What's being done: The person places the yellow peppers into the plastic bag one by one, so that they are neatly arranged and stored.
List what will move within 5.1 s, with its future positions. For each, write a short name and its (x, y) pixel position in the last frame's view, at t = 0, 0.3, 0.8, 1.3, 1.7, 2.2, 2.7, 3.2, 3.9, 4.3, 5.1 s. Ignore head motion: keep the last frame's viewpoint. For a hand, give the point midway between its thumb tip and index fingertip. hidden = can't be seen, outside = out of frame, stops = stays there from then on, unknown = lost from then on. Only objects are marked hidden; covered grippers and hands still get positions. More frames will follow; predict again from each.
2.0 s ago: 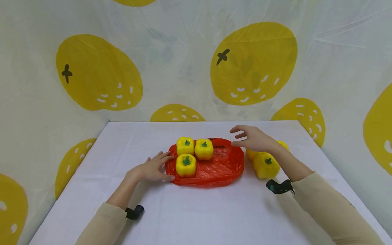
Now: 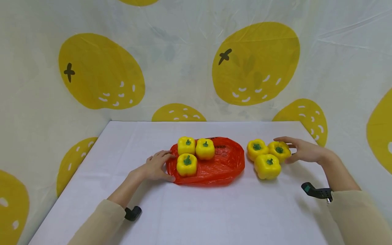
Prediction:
yellow bell pepper: (279, 151) (279, 151) (280, 151) (283, 149) (286, 143) (283, 136) (274, 133) (260, 133) (238, 143) (229, 151) (213, 162)
right hand: (284, 151) (283, 151) (283, 151) (286, 148) (290, 142) (289, 134) (279, 132) (265, 133) (243, 142) (233, 151) (217, 161)

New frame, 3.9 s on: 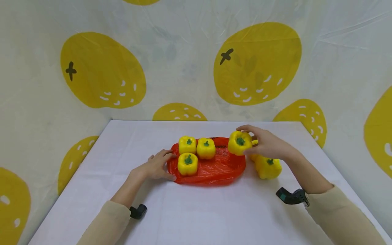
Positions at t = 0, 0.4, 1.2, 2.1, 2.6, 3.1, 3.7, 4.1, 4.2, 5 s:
yellow bell pepper: (239, 143) (230, 151) (214, 162) (209, 164) stops
right hand: (244, 142) (234, 151) (218, 161) (211, 164) (214, 162) (225, 159) (245, 155) (261, 152) (262, 152) (271, 161)

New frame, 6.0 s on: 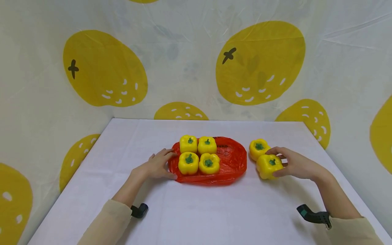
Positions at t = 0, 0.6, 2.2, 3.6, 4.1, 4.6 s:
yellow bell pepper: (269, 167) (270, 166) (241, 144) (225, 147) stops
right hand: (273, 165) (273, 165) (245, 142) (228, 145) (231, 144) (243, 142)

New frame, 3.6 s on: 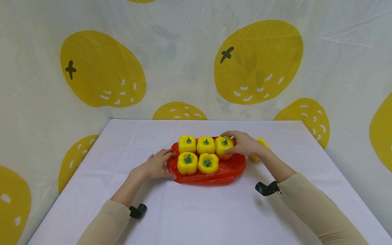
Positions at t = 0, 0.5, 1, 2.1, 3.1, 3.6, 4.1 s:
right hand: (227, 145) (230, 144) (242, 142) (262, 145) (264, 149) (265, 146) (262, 144)

